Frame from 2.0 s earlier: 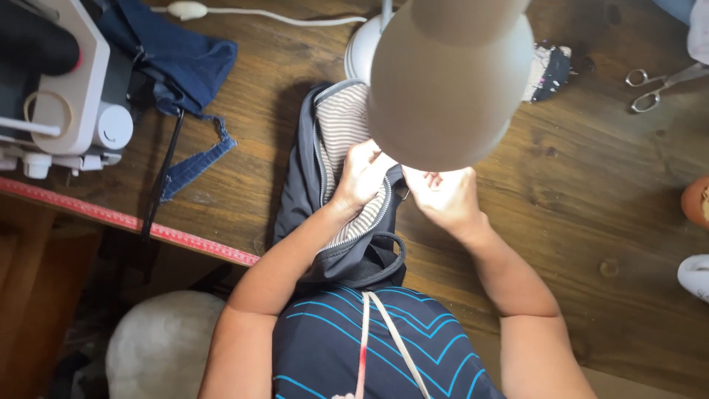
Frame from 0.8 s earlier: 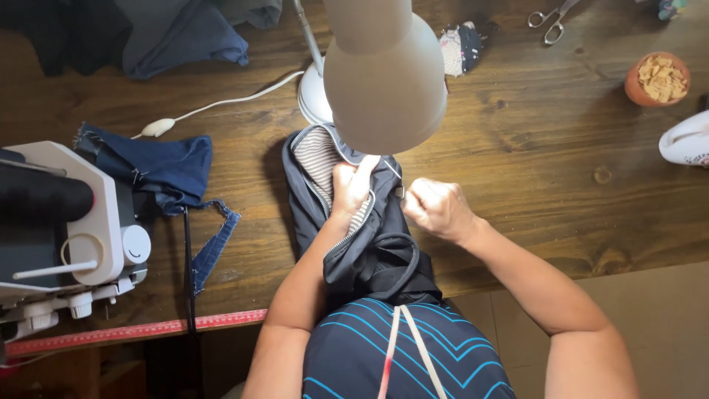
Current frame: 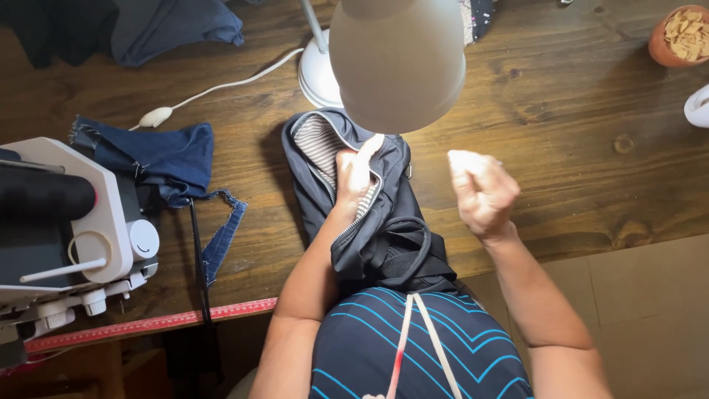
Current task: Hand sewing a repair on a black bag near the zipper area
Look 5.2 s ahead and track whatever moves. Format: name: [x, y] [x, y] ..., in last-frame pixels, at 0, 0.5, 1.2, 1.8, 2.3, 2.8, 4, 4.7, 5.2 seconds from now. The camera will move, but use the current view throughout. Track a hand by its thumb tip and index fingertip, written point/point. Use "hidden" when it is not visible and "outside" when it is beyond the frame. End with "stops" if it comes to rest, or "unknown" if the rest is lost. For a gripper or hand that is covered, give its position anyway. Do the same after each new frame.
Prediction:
black zippered bag with striped lining: [366, 211] [365, 203] [363, 200] [359, 198] [356, 196] [355, 197] [356, 197] [347, 193] [348, 194]
left hand: [384, 139]/[384, 132] [382, 140]/[388, 144] [380, 131]/[384, 143] [380, 136]/[381, 139] [376, 125]/[375, 123] [363, 127]/[369, 129] [367, 128]/[364, 145] [365, 113]/[369, 138] [364, 117]/[369, 134]
right hand: [447, 164]/[444, 165] [499, 228]/[497, 241] [390, 151]/[399, 145] [398, 146]/[392, 162] [394, 161]/[390, 171] [475, 278]/[477, 293] [529, 202]/[535, 196] [390, 148]/[391, 147] [391, 150]/[391, 149]

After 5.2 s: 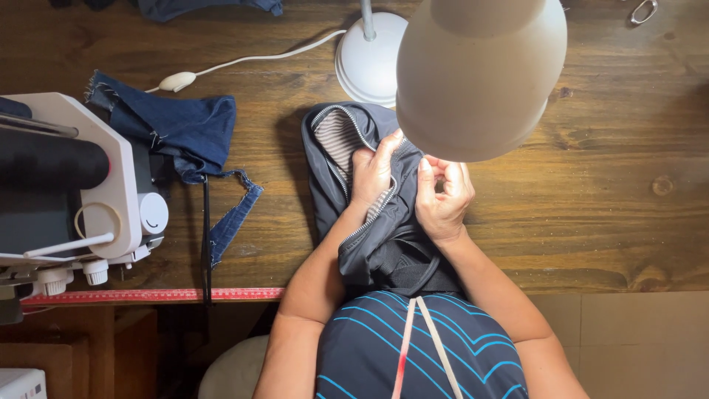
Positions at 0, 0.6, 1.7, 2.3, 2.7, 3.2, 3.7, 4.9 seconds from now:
left hand: [407, 123]/[409, 142] [407, 126]/[410, 130] [413, 130]/[408, 125] [409, 136]/[404, 129] [411, 138]/[404, 129] [420, 147]/[414, 134] [415, 142]/[410, 125] [414, 141]/[405, 127]
right hand: [427, 161]/[427, 159] [425, 158]/[426, 159] [418, 157]/[420, 157] [422, 153]/[423, 154] [423, 141]/[421, 140] [431, 139]/[432, 134] [424, 147]/[426, 140] [419, 136]/[431, 146]

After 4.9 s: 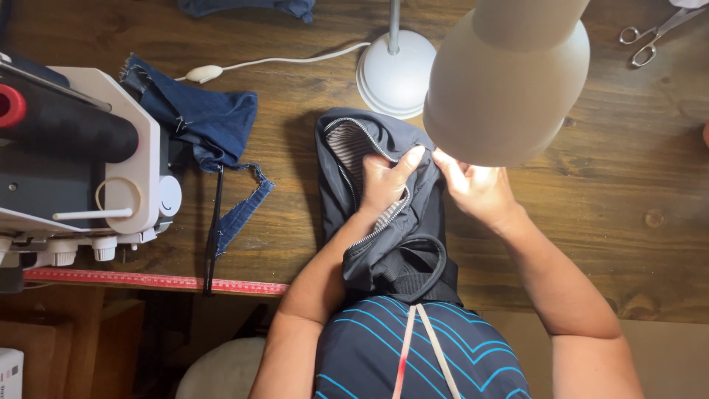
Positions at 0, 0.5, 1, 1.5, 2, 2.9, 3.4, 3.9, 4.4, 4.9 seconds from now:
black zippered bag with striped lining: [383, 208] [385, 208] [385, 208] [382, 208] [384, 209] [392, 220] [394, 217] [387, 214] stops
sewing needle with thread: [431, 153] [424, 145] hidden hidden hidden hidden hidden [438, 172] [434, 168] [430, 167]
left hand: [427, 152]/[419, 138] [434, 156]/[424, 138] [427, 160]/[421, 153] [433, 158]/[428, 148] [432, 158]/[423, 141] [449, 182]/[439, 161] [433, 167]/[430, 162] [429, 163]/[427, 167] [432, 163]/[430, 166] [426, 161]/[425, 159]
right hand: [434, 147]/[444, 157] [435, 147]/[435, 139] [425, 145]/[436, 137] [426, 132]/[437, 139] [412, 137]/[421, 143] unknown

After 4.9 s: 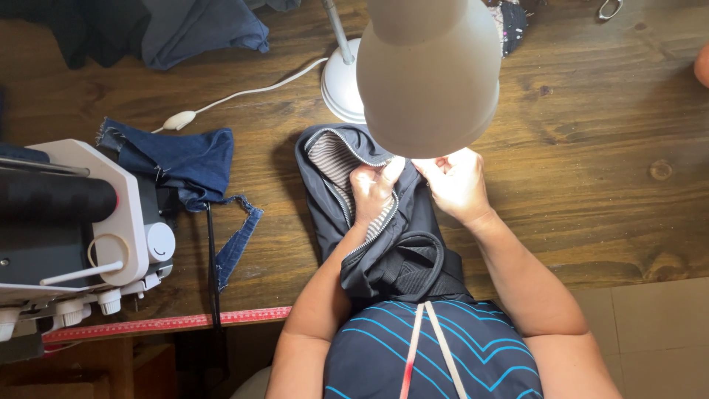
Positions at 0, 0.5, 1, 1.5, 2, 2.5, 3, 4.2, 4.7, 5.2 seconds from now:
black zippered bag with striped lining: [377, 215] [377, 216] [377, 215] [375, 215] [376, 213] [373, 216] [374, 215] [395, 236] [489, 237] [481, 235]
left hand: [405, 157]/[404, 155] [396, 150]/[401, 146] [401, 151]/[404, 146] [401, 153]/[402, 148] [392, 157]/[402, 171] [394, 155]/[385, 184] [399, 159]/[402, 167] [399, 142]/[395, 137] [423, 168]/[418, 168] [398, 159]/[424, 188]
right hand: [417, 160]/[427, 167] [407, 159]/[411, 160] [406, 156]/[413, 162] [413, 155]/[419, 144] [437, 107]/[441, 109] [573, 72]/[572, 83] unknown

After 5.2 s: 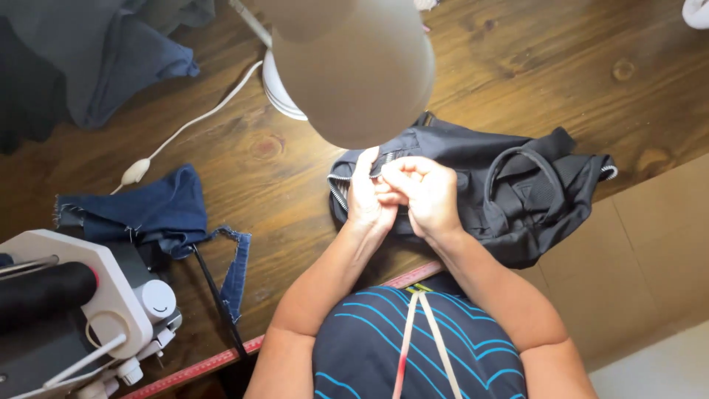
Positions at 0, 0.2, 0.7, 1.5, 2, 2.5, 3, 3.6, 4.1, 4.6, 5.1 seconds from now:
black zippered bag with striped lining: [471, 191] [465, 189] [469, 192] [485, 187] [507, 158] [509, 176] [510, 184] [508, 186] [511, 188] stops
left hand: [370, 136]/[404, 158] [372, 130]/[397, 154] [384, 139]/[391, 162] [408, 160]/[407, 132] [400, 147]/[402, 144] [409, 145]/[409, 154] [410, 147]/[411, 155] [408, 145]/[407, 155] [412, 146]/[413, 154] stops
right hand: [387, 168]/[390, 167] [385, 161]/[388, 161] [389, 162]/[391, 164] [441, 202]/[443, 209] [432, 171]/[434, 175] [407, 174]/[407, 176] [406, 173]/[405, 176] [406, 173]/[406, 177] [406, 173]/[406, 178] [409, 171]/[408, 177] [402, 180]/[405, 181]

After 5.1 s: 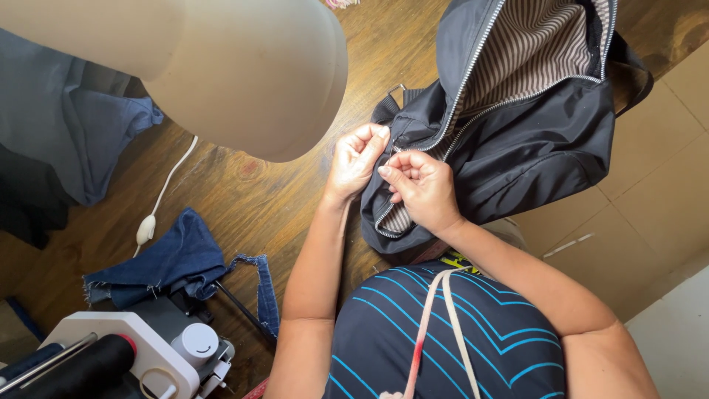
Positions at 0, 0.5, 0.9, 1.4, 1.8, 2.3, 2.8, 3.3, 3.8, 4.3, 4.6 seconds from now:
black zippered bag with striped lining: [507, 133] [508, 131] [519, 124] [499, 118] [481, 137] [447, 134] [443, 140] [442, 143] [442, 145] [440, 139] [442, 137]
sewing needle with thread: hidden hidden hidden hidden hidden [378, 117] [375, 128] [372, 140] [368, 155] [360, 162] [363, 166]
left hand: [384, 129]/[389, 138] [390, 130]/[394, 139] [399, 165]/[383, 158] [443, 174]/[407, 157] [379, 159]/[375, 154] [332, 160]/[326, 158] [332, 166]/[331, 161] [332, 169]/[331, 165] [359, 161]/[340, 157] [354, 154]/[331, 154] [374, 154]/[344, 153]
right hand: [384, 168]/[389, 167] [395, 151]/[399, 155] [414, 128]/[416, 118] [393, 128]/[405, 118] [382, 130]/[391, 135] [374, 102]/[374, 106] [383, 18]/[383, 24] outside [371, 139]/[370, 139] [366, 158]/[365, 159] [368, 160]/[366, 152]

